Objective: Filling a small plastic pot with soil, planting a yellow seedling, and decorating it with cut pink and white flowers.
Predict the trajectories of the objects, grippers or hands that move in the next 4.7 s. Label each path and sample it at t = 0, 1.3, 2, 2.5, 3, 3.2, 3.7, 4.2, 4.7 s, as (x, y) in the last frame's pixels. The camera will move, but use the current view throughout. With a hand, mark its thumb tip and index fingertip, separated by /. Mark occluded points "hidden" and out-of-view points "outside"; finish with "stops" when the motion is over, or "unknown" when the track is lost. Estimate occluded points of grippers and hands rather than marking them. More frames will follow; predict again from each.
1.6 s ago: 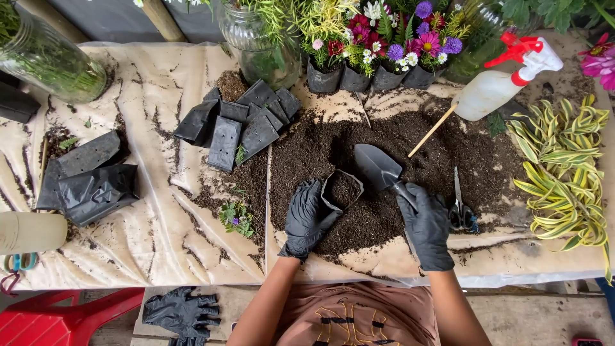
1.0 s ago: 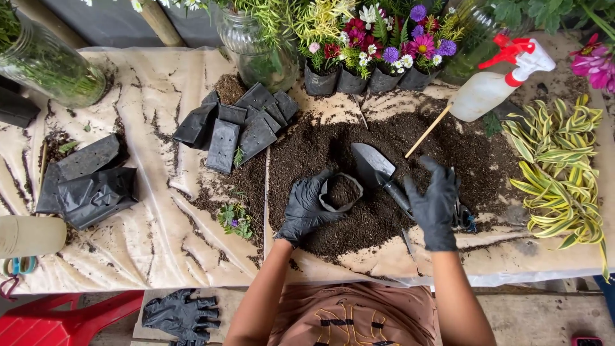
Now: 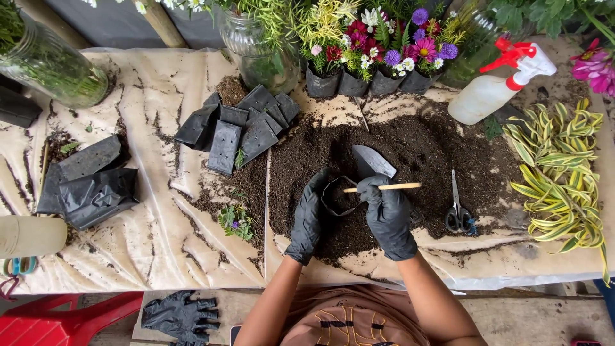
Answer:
thin wooden stick: (382, 187) (379, 200) (374, 197) (393, 201) (360, 191) (363, 188) (387, 186) (363, 186) (385, 199)
left hand: (320, 186)/(322, 167) (356, 214)/(327, 175) stops
right hand: (368, 184)/(360, 191) (366, 197)/(359, 202) (356, 193)/(348, 198) (379, 198)/(373, 203) (345, 187)/(339, 196) (348, 185)/(340, 191) (376, 184)/(370, 190) (347, 185)/(341, 194) (370, 195)/(363, 201)

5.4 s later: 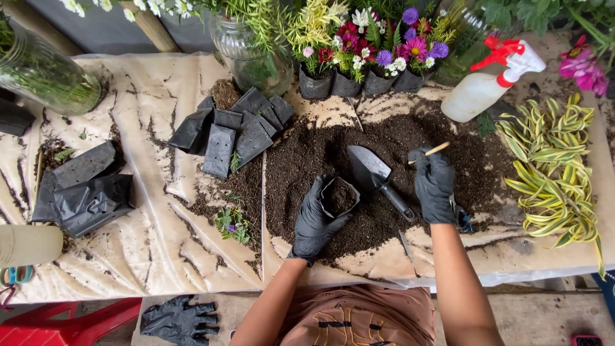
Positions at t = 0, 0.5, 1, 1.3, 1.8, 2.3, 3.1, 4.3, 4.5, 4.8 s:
black hand trowel: (378, 179) (378, 175) (378, 175) (367, 179) (375, 176) (369, 179) (367, 179) (407, 193) (391, 199) (390, 190)
right hand: (419, 155)/(411, 152) (386, 203)/(398, 191) (402, 179)/(401, 179) (369, 202)/(378, 194) (387, 200)/(393, 194) (379, 208)/(388, 200) (374, 195)/(378, 190) (416, 217)/(425, 210) (398, 223)/(405, 219) (397, 217)/(400, 213)

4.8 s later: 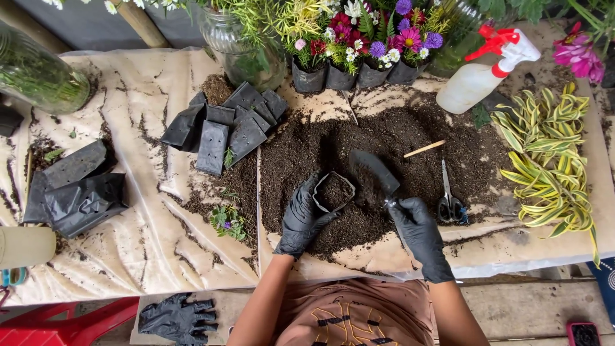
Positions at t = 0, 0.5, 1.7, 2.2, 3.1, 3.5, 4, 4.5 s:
black hand trowel: (385, 185) (361, 168) (374, 186) (369, 172) (363, 173) (358, 175) stops
thin wooden stick: (424, 149) (424, 149) (424, 149) (424, 149) (424, 149) (423, 153) (369, 169) (343, 189)
left hand: (341, 216)/(317, 176) (346, 211)/(319, 172) (352, 210)/(350, 200) (324, 190)/(313, 174) (334, 218)/(310, 171) (341, 219)/(326, 176) (342, 217)/(321, 183) (339, 214)/(319, 176)
right hand: (394, 212)/(397, 207) (370, 197)/(381, 187) (380, 210)/(385, 206) (376, 200)/(385, 189) (395, 178)/(404, 168) (409, 153)/(406, 148) (356, 169)/(348, 175) (330, 190)/(323, 194)

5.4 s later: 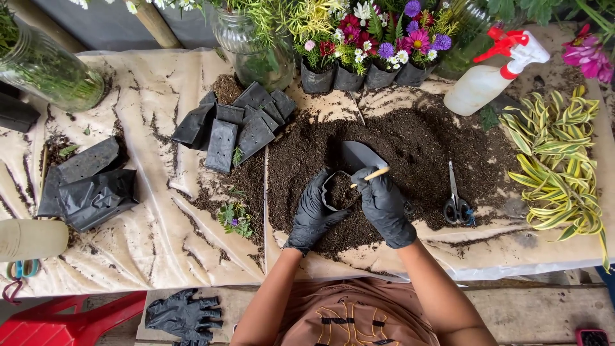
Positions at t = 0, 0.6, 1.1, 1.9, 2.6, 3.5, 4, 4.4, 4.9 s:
thin wooden stick: (370, 177) (353, 172) (368, 191) (365, 172) (368, 198) (373, 191) (350, 174) (390, 192) (436, 145)
right hand: (359, 177)/(355, 182) (337, 168)/(333, 172) (353, 193)/(351, 199) (354, 172)/(347, 176) (357, 198)/(349, 201) (358, 191)/(354, 192) (340, 174)/(338, 179) (378, 189)/(372, 198) (428, 146)/(419, 150)

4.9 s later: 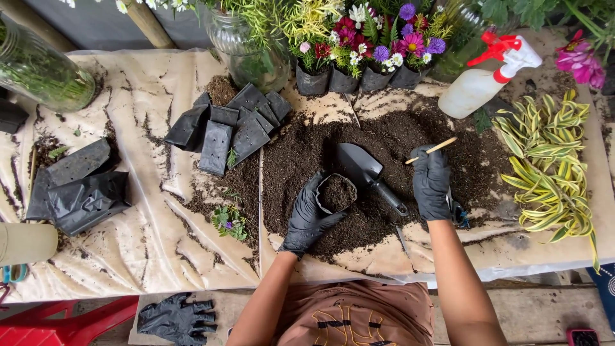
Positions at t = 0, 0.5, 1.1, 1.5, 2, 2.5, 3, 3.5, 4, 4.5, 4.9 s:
black hand trowel: (370, 176) (370, 176) (361, 165) (369, 169) (363, 174) (383, 178) (384, 184) (370, 174) (365, 176) (380, 169) (380, 169)
left hand: (347, 214)/(322, 177) (348, 215)/(324, 175) (349, 214)/(327, 174) (348, 206)/(320, 169) (355, 217)/(321, 177) (337, 191)/(316, 163) (340, 196)/(324, 170) (338, 201)/(325, 176) (339, 212)/(340, 177) (309, 180)/(308, 158) (301, 188)/(314, 160)
right hand: (423, 150)/(415, 155) (368, 196)/(384, 188) (367, 177)/(370, 165) (390, 203)/(398, 188) (375, 203)/(385, 187) (390, 200)/(398, 190) (388, 207)/(392, 195) (375, 204)/(385, 191) (376, 204)/(383, 190) (380, 191)/(376, 169) (345, 199)/(348, 166)

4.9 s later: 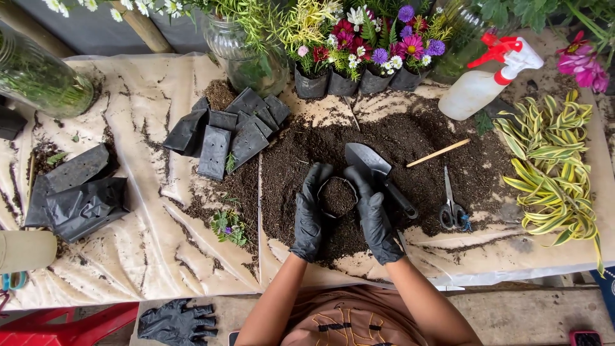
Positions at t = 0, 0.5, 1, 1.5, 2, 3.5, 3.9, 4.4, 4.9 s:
black hand trowel: (378, 173) (378, 173) (378, 173) (378, 173) (372, 157) (351, 180) (379, 170) stops
left hand: (298, 190)/(312, 162) (312, 180)/(313, 155) (282, 186)/(321, 165) (303, 175)/(330, 162) (348, 222)/(326, 172) (335, 192)/(318, 167) (334, 214)/(327, 173) (346, 205)/(327, 171) (306, 176)/(341, 166)
right hand: (344, 201)/(346, 168) (383, 174)/(342, 153) (433, 181)/(378, 166) (359, 224)/(359, 212) (383, 179)/(390, 167) (368, 214)/(377, 196) (403, 188)/(407, 181) (374, 194)/(346, 163) (369, 222)/(346, 239)

